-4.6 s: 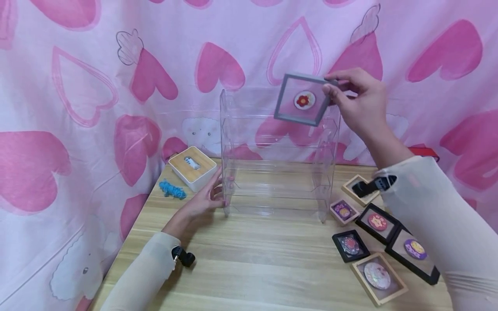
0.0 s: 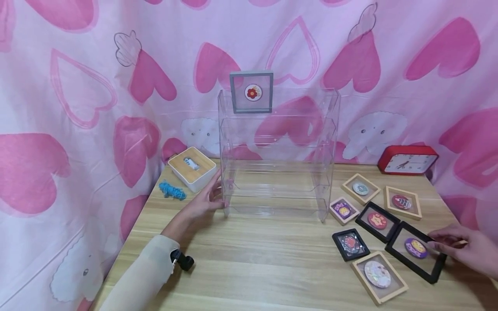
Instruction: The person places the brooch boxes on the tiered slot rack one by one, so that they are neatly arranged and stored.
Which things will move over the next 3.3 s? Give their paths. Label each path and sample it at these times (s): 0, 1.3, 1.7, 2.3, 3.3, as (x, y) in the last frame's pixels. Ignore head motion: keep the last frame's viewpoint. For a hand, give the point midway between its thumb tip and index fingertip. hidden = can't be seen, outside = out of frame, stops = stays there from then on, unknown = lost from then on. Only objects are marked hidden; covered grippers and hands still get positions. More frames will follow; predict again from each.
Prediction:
large black frame box with purple brooch: (416, 251) (425, 243) (418, 221) (396, 173) hidden
right hand: (436, 242) (445, 231) (440, 207) (424, 159) unknown

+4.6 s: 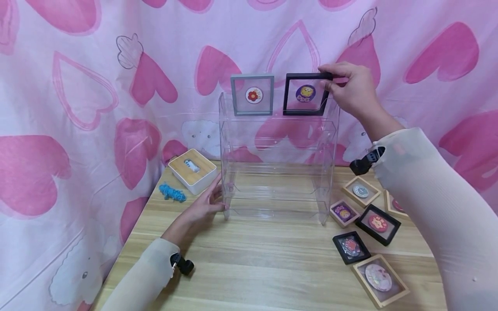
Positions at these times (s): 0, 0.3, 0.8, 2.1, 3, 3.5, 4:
wooden frame box with green brooch: (361, 191) (361, 191) (361, 191) (361, 190) (361, 185) (370, 170) (383, 144)
right hand: (322, 72) (329, 69) (363, 91) (374, 190) (377, 179) (386, 160) (402, 131)

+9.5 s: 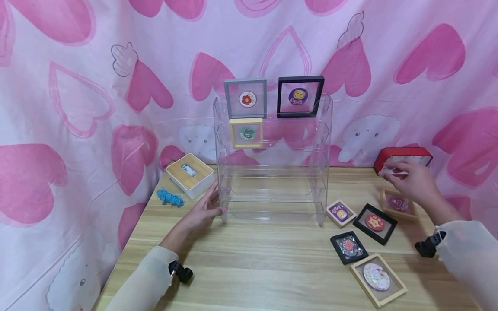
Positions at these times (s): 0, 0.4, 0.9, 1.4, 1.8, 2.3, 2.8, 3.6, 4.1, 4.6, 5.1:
wooden frame box with dark red brooch: (399, 204) (399, 204) (400, 204) (399, 204) (401, 203) (397, 193) (387, 170) (343, 128) (308, 117) (298, 127) (297, 132)
right hand: (388, 172) (405, 184) (412, 196) (412, 198) (413, 194) (414, 182) (406, 160) (361, 116) (327, 109) (312, 117) (309, 123)

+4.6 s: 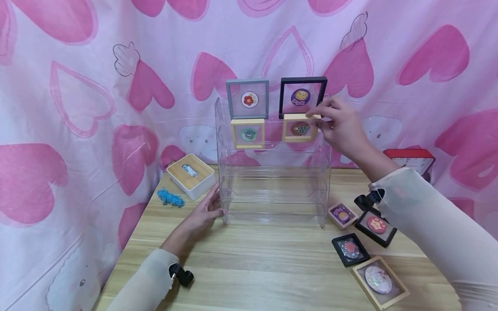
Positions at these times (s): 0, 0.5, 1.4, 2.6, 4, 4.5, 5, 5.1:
black frame box with red and yellow star brooch: (376, 225) (376, 225) (376, 225) (376, 225) (382, 221) (377, 208) (357, 193) (352, 189)
right hand: (314, 118) (312, 124) (333, 123) (371, 197) (384, 207) (386, 194) (371, 180) (367, 177)

